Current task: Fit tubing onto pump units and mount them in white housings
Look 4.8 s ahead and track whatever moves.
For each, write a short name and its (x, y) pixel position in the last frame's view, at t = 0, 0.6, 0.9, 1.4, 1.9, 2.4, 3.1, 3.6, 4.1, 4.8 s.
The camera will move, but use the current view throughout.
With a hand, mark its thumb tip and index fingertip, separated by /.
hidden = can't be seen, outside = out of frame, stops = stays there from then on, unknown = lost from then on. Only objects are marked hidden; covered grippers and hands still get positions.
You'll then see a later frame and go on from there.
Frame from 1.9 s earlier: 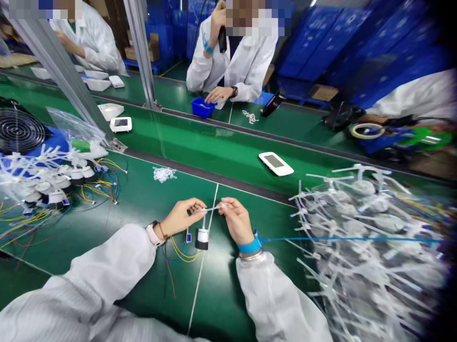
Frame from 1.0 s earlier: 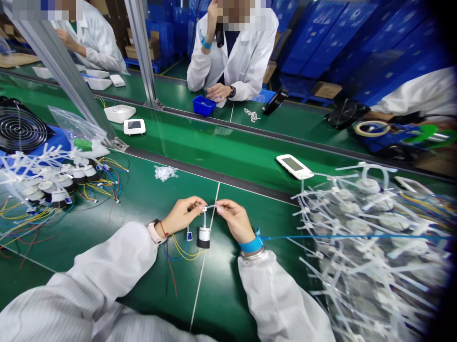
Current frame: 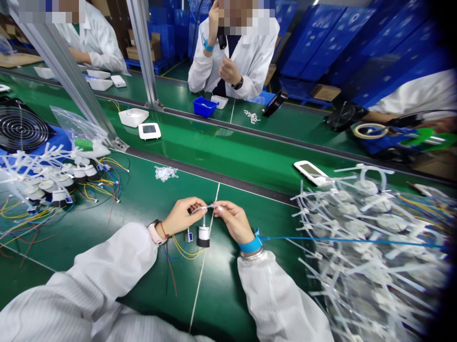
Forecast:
right hand: (217, 208)/(214, 204) (215, 210)/(214, 206) (215, 209)/(214, 207) (216, 209)/(214, 205) (231, 202)/(220, 202) (219, 209)/(214, 204) stops

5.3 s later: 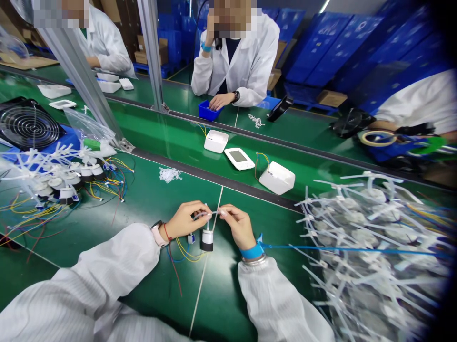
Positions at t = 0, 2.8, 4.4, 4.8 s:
small black-and-white pump with tubing and wires: (207, 237) (216, 234) (208, 234) (210, 234)
right hand: (221, 212)/(218, 212) (226, 215)/(217, 204) stops

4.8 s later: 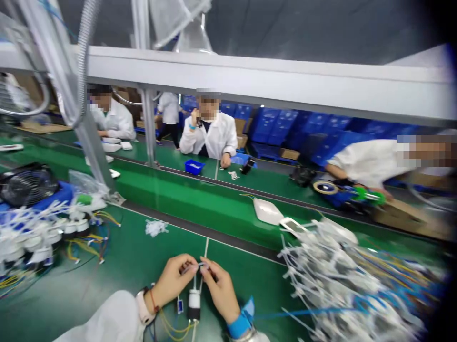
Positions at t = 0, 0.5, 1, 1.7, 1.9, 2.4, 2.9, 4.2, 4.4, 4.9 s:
right hand: (203, 268)/(198, 259) (200, 272)/(199, 262) (200, 272)/(197, 264) (200, 273)/(198, 264) (198, 276)/(198, 265) (199, 275)/(197, 267) (198, 274)/(196, 266) (198, 277)/(193, 268) (198, 278)/(193, 269) (201, 274)/(201, 263)

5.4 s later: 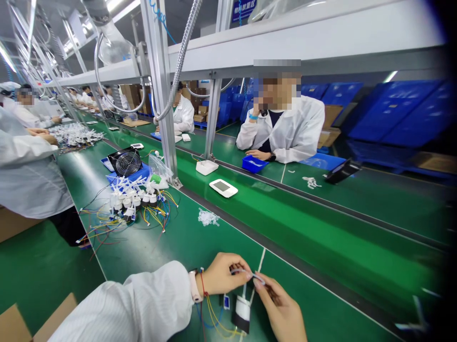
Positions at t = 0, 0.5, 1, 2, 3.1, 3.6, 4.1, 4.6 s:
right hand: (255, 284)/(252, 276) (257, 285)/(252, 278) (257, 284)/(256, 276) (260, 282)/(255, 273) (265, 281)/(257, 287) (262, 282)/(253, 277) (251, 284)/(249, 276) (252, 284)/(249, 277)

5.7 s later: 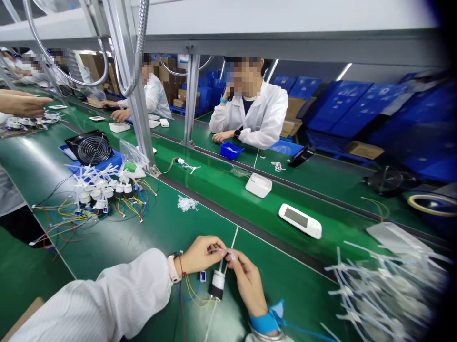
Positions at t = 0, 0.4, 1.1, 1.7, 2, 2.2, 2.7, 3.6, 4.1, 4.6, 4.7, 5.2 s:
small black-and-white pump with tubing and wires: (218, 281) (219, 280) (218, 281) (218, 281) (218, 282) (218, 281) (218, 282) (217, 282) (220, 280) (218, 272) (218, 270) (223, 278)
left hand: (226, 253)/(227, 254) (225, 253)/(227, 254) (225, 255)/(226, 254) (225, 254)/(226, 254) (226, 254)/(226, 255) (226, 254)/(226, 255) (224, 255)/(226, 255) (231, 263)/(228, 253) (231, 265)/(228, 253) (232, 273)/(227, 249) (231, 275)/(227, 248) (228, 257)/(227, 258)
right hand: (231, 255)/(225, 250) (235, 253)/(225, 250) (232, 255)/(224, 252) (227, 256)/(222, 251) (230, 255)/(221, 252) (229, 256)/(222, 252) (225, 257)/(221, 250) (233, 256)/(223, 246) (233, 257)/(224, 249) (219, 261)/(216, 231) (206, 254)/(208, 227) (235, 258)/(229, 242)

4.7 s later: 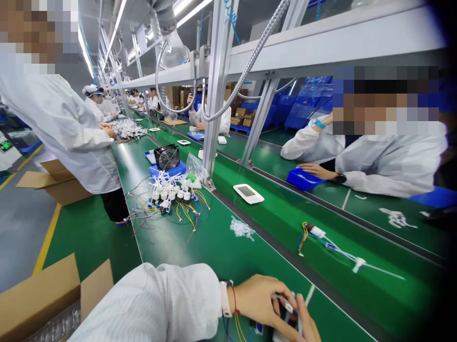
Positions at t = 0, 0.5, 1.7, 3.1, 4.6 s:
small black-and-white pump with tubing and wires: (283, 335) outside outside outside outside
left hand: outside/(300, 312) (303, 326)/(299, 326) (298, 321)/(294, 317) (311, 339)/(305, 339) (305, 327)/(303, 330)
right hand: (266, 303)/(267, 268) (317, 336)/(306, 305) (308, 326)/(296, 314) (314, 327)/(295, 324) (305, 326)/(295, 320)

